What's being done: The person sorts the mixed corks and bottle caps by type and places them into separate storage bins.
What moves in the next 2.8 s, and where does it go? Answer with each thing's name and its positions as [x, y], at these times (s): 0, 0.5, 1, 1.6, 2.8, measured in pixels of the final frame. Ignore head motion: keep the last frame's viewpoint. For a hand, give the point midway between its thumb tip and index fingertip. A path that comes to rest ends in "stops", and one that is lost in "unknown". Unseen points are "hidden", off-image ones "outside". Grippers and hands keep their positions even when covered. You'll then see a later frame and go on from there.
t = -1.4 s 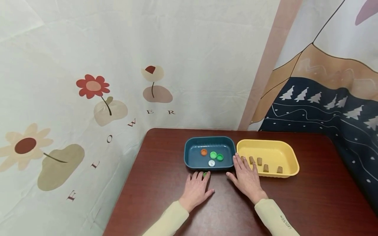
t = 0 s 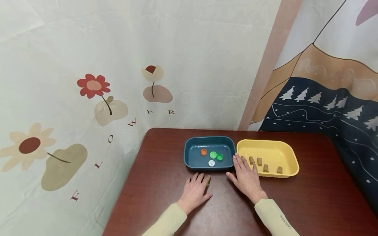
lime green bottle cap: [207, 184] [206, 186] [207, 185] [206, 168] [205, 157]
left hand: [205, 186] [200, 185] [203, 186] [202, 169] [200, 157]

